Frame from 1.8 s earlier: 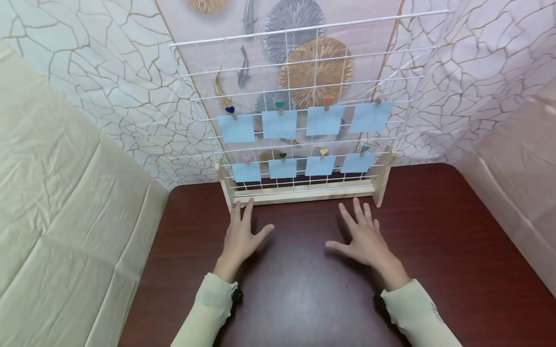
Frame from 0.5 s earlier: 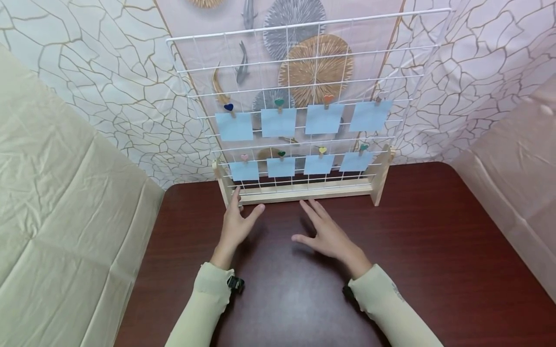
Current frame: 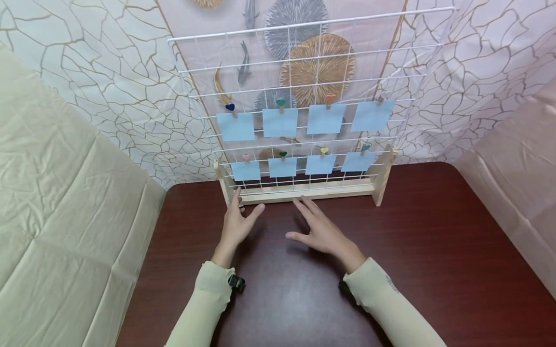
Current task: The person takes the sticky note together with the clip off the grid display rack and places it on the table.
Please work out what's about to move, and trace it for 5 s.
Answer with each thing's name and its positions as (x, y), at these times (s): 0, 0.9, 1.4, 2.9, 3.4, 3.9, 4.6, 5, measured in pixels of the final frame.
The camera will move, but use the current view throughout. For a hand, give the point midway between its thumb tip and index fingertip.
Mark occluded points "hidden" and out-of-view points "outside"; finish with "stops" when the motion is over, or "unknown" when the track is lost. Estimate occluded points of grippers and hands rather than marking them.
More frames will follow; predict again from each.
left hand: (256, 195) (251, 186) (249, 183) (244, 177) (243, 172) (244, 172) (243, 176) (245, 177)
right hand: (295, 216) (283, 205) (275, 195) (261, 175) (254, 170) (255, 164) (253, 156) (249, 157)

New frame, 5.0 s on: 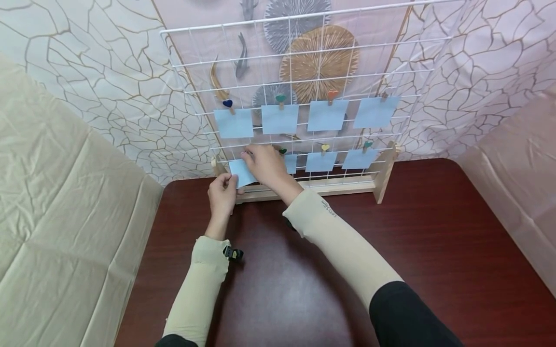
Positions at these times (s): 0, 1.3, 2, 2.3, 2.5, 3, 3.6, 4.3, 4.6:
light blue sticky note: (243, 173) (245, 173) (242, 174) (240, 177) (238, 179) (236, 185) (233, 193) (232, 201) (234, 205)
pink heart clip: (246, 155) (248, 154) (250, 153) (254, 157) (257, 161) (264, 166) (279, 174) (292, 182) (300, 186)
left hand: (243, 175) (242, 177) (239, 179) (237, 181) (236, 184) (233, 190) (230, 196) (228, 203) (230, 207)
right hand: (248, 155) (252, 151) (254, 151) (258, 156) (261, 159) (269, 163) (283, 171) (296, 179) (303, 182)

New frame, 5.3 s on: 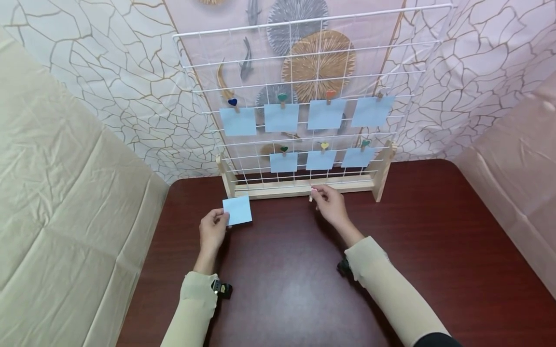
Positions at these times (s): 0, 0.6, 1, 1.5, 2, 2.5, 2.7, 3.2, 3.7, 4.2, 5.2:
light blue sticky note: (237, 210) (239, 218) (237, 224) (232, 227) (229, 231) (226, 231) (224, 231) (222, 234) (223, 233) (223, 230) (227, 228)
pink heart clip: (312, 195) (325, 201) (330, 204) (337, 208) (345, 211) (354, 212) (357, 212) (366, 213) (372, 214) (372, 214) (367, 215)
left hand: (234, 211) (234, 215) (233, 217) (231, 220) (230, 222) (228, 222) (226, 223) (223, 222) (226, 227) stops
right hand: (317, 189) (329, 196) (334, 198) (342, 202) (349, 205) (358, 207) (361, 207) (369, 207) stops

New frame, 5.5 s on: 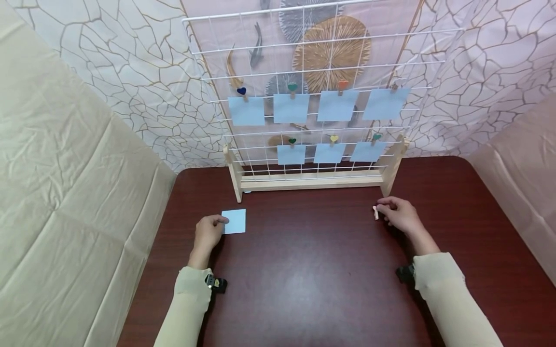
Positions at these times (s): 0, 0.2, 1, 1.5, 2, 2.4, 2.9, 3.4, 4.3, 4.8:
left hand: (231, 221) (231, 219) (242, 210) (249, 206) (256, 201) (261, 197) (265, 191) (270, 187) (278, 175) (282, 169)
right hand: (381, 203) (382, 200) (365, 190) (350, 189) (337, 184) (333, 181) (327, 175) (322, 168) (310, 153) (306, 148)

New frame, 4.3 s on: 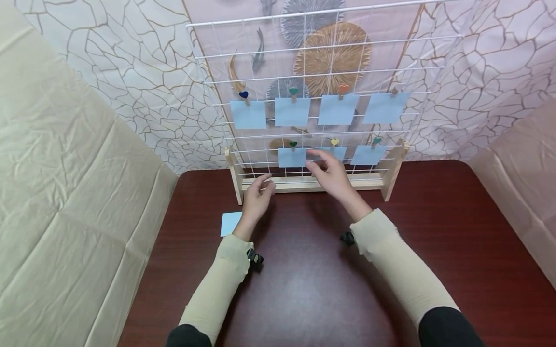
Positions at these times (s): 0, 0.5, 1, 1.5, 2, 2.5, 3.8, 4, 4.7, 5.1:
light blue sticky note: (292, 157) (292, 157) (292, 157) (292, 157) (289, 158) (289, 159) (289, 163) (289, 164) (289, 173) (285, 178)
dark green heart clip: (294, 145) (294, 145) (294, 145) (294, 145) (294, 145) (294, 144) (305, 146) (308, 148) (320, 160) (326, 166)
left hand: (279, 178) (283, 172) (282, 165) (285, 162) (286, 158) (288, 161) (285, 165) (284, 166) (282, 173) (280, 178)
right hand: (311, 156) (307, 150) (302, 145) (298, 143) (295, 141) (296, 142) (309, 143) (313, 145) (326, 158) (330, 163)

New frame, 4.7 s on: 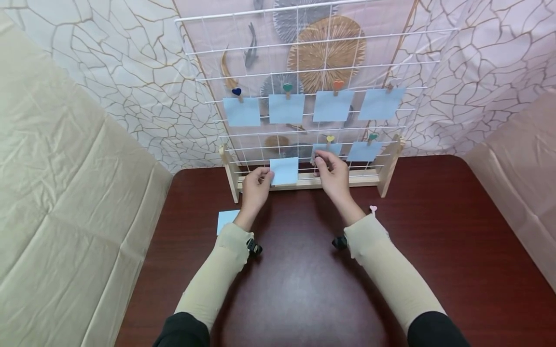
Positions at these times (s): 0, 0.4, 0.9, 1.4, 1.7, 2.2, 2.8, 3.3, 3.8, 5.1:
light blue sticky note: (284, 171) (280, 176) (275, 182) (273, 187) (272, 191) (266, 198) (263, 204) (262, 210) (262, 214) (259, 216)
dark green heart clip: (315, 157) (321, 164) (329, 172) (342, 178) (349, 181) (364, 192) (371, 198) (378, 203) (382, 207) (383, 211)
left hand: (278, 171) (275, 176) (271, 182) (268, 186) (267, 189) (260, 193) (261, 202) (260, 209) (261, 213) (256, 216)
right hand: (321, 155) (326, 160) (334, 168) (346, 174) (355, 176) (370, 185) (377, 191) (385, 195) (387, 198) (387, 204)

